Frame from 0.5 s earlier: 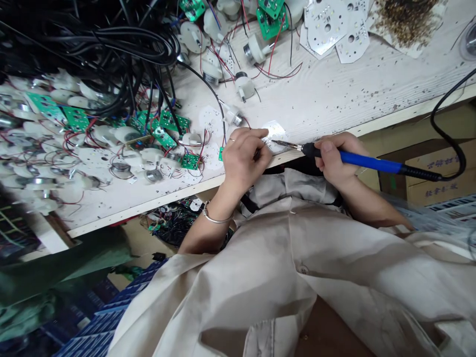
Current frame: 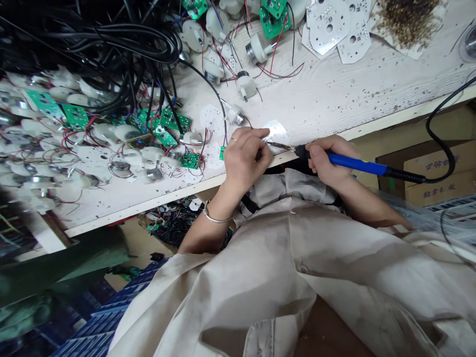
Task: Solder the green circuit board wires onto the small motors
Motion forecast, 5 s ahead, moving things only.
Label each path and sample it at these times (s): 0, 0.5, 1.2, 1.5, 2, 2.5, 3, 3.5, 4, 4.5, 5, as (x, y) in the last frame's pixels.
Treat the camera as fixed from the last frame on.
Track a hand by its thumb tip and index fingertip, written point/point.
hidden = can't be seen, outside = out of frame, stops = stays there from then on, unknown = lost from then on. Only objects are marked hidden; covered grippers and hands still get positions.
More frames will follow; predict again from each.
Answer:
blue soldering iron: (335, 159) (334, 159) (345, 156) (344, 157) (340, 156) (336, 156) (340, 154) (349, 148) (406, 110) (344, 110) (326, 114)
white round LED board: (276, 135) (276, 134) (275, 134) (274, 136) (274, 136) (274, 136) (274, 136) (274, 136) (208, 143) (200, 106) (200, 106)
green circuit board with black cable: (223, 153) (223, 153) (223, 153) (223, 153) (223, 153) (223, 153) (223, 153) (208, 155) (188, 158) (161, 163) (211, 166)
small motor with white cap: (237, 116) (237, 116) (237, 116) (237, 116) (237, 116) (237, 116) (237, 116) (238, 112) (190, 141) hidden hidden
left hand: (262, 146)/(264, 152) (261, 147)/(264, 153) (265, 145)/(268, 149) (266, 146)/(266, 153) (264, 150)/(264, 157) (263, 149)/(263, 157) (262, 149)/(263, 157) (265, 149)/(266, 146) (196, 162)/(199, 155) (233, 138)/(230, 123) (249, 122)/(248, 118)
right hand: (307, 150)/(306, 152) (306, 152)/(302, 152) (323, 142)/(314, 146) (321, 143)/(316, 149) (313, 143)/(308, 149) (309, 145)/(304, 150) (315, 141)/(311, 148) (329, 139)/(325, 132) (391, 104)/(403, 83) (335, 106)/(327, 86) (315, 115)/(305, 100)

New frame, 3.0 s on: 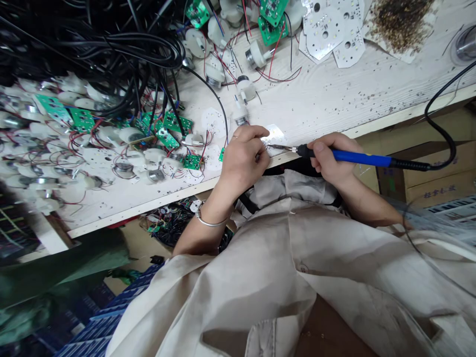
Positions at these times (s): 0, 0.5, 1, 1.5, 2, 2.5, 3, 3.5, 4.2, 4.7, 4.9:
blue soldering iron: (338, 155) (346, 148) (399, 111) (340, 112) (324, 116) (308, 123) (431, 89) (426, 85) (378, 131) (362, 138) (362, 140)
white round LED board: (273, 138) (273, 137) (210, 146) (214, 117) stops
white round LED board: hidden hidden hidden (324, 53) (324, 53) (297, 117) (290, 122) stops
green circuit board with black cable: (222, 155) (209, 157) (190, 160) (163, 164) (214, 166) stops
small motor with white cap: (240, 116) (238, 116) (193, 144) hidden hidden hidden hidden hidden hidden hidden hidden
left hand: (262, 151)/(263, 158) (264, 150)/(266, 147) (197, 163)/(201, 157) (233, 139)/(231, 126) (249, 125)/(248, 120) (279, 134)/(282, 133) (275, 141)/(280, 138) (277, 130)/(279, 131) (276, 123)/(280, 129) (275, 129)/(278, 136) (276, 129)/(277, 137)
right hand: (313, 141)/(309, 149) (326, 140)/(323, 134) (385, 106)/(396, 86) (332, 108)/(324, 89) (313, 117)/(303, 103) (299, 124)/(291, 105) (450, 46)/(426, 38) (437, 44)/(418, 41) (372, 106)/(342, 113) (348, 118)/(323, 127) (347, 119)/(322, 129)

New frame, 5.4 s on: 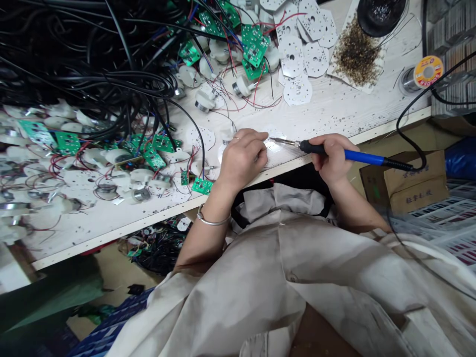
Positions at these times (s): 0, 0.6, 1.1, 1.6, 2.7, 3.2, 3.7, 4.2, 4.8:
blue soldering iron: (340, 153) (294, 155) (295, 156) (293, 159) (294, 163) (324, 161) (333, 162) (335, 161) (301, 168)
white round LED board: (275, 142) (271, 140) (271, 142) (268, 144) (268, 145) (275, 152) stops
small motor with white cap: (227, 135) (227, 135) (227, 135) (234, 139) (235, 145) (235, 136) stops
left hand: (263, 147)/(264, 155) (262, 168)/(262, 165) (263, 160)/(262, 162) (257, 161)/(261, 157) (255, 170)/(256, 169) (260, 153)/(264, 159) (261, 154)/(262, 161) (261, 154)/(263, 160) (265, 161)/(267, 161)
right hand: (328, 137)/(307, 143) (284, 160)/(279, 142) (284, 160)/(280, 143) (285, 160)/(278, 145) (285, 165)/(278, 150) (307, 155)/(296, 144) (315, 149)/(300, 156) (321, 147)/(304, 153) (289, 167)/(285, 153)

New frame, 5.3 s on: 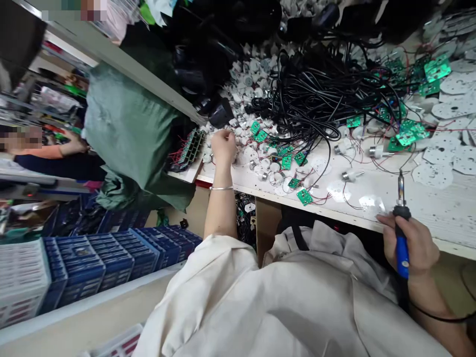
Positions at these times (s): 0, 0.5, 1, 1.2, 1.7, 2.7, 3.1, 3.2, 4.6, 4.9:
blue soldering iron: (402, 238) (401, 237) (397, 238) (397, 240) (392, 230) stops
left hand: (233, 132)/(233, 133) (236, 136)/(239, 137) (271, 130)/(272, 131) (268, 131)/(268, 132) (343, 157)/(342, 158) (284, 140)/(293, 133) (268, 99)/(279, 88) (283, 116)/(299, 109) (289, 138)/(294, 141) (363, 130)/(360, 126)
right hand: (382, 223)/(395, 214) (381, 227)/(391, 219) (380, 221)/(398, 219) (377, 220)/(391, 216) (381, 222)/(387, 217) (379, 219)/(387, 216) (378, 220)/(386, 215) stops

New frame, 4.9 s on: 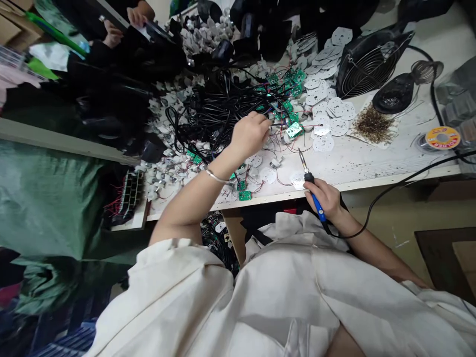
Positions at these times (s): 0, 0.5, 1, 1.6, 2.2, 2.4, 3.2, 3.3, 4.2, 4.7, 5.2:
blue soldering iron: (313, 194) (317, 193) (317, 191) (317, 190) (316, 188) (341, 196) (340, 194) (340, 192) (312, 189) (312, 186) (423, 173)
green circuit board with black cable: hidden (283, 160) hidden hidden hidden hidden hidden hidden (278, 172) (277, 170) (276, 168)
left hand: (269, 128)/(270, 126) (271, 161)/(269, 161) (279, 176)/(287, 168) (288, 177)/(288, 185) (293, 178)/(294, 181) (291, 178)/(294, 181) (289, 177)/(293, 181) (289, 177)/(293, 181) (285, 191)/(288, 187) (292, 182)/(293, 182) (293, 180)/(296, 181)
right hand: (307, 191)/(304, 183) (307, 188)/(307, 180) (310, 186)/(307, 178) (311, 187)/(308, 177) (309, 190)/(307, 178) (331, 185)/(322, 181) (327, 181)/(319, 183) (328, 180)/(320, 183) (304, 190)/(300, 177) (305, 186)/(302, 173) (423, 146)/(408, 149)

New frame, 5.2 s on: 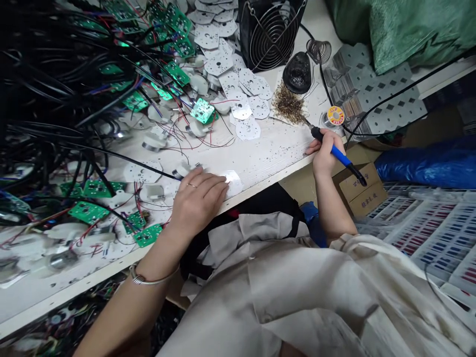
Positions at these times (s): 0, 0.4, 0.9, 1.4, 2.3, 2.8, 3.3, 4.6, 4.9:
blue soldering iron: (332, 150) (328, 146) (297, 187) (285, 190) (293, 185) (282, 157) (256, 132) (269, 169) hidden
white round LED board: (231, 181) (231, 181) (231, 181) (231, 181) (231, 181) (231, 181) (175, 213) (183, 212) (183, 212)
white round LED board: (248, 129) (248, 129) (248, 129) (248, 129) (248, 129) (248, 129) (245, 129) (238, 167) (238, 167)
left hand: (225, 188)/(231, 187) (225, 187)/(229, 190) (221, 186)/(222, 190) (221, 187)/(221, 192) (221, 187)/(222, 192) (217, 192)/(219, 189) (164, 220)/(162, 220) (213, 117)/(210, 112) (189, 177)/(188, 168)
right hand: (330, 127)/(319, 131) (326, 127)/(315, 130) (286, 172)/(276, 173) (267, 181)/(259, 186) (281, 173)/(270, 174) (267, 151)/(264, 140) (239, 140)/(246, 121) (259, 170)/(256, 156) unknown

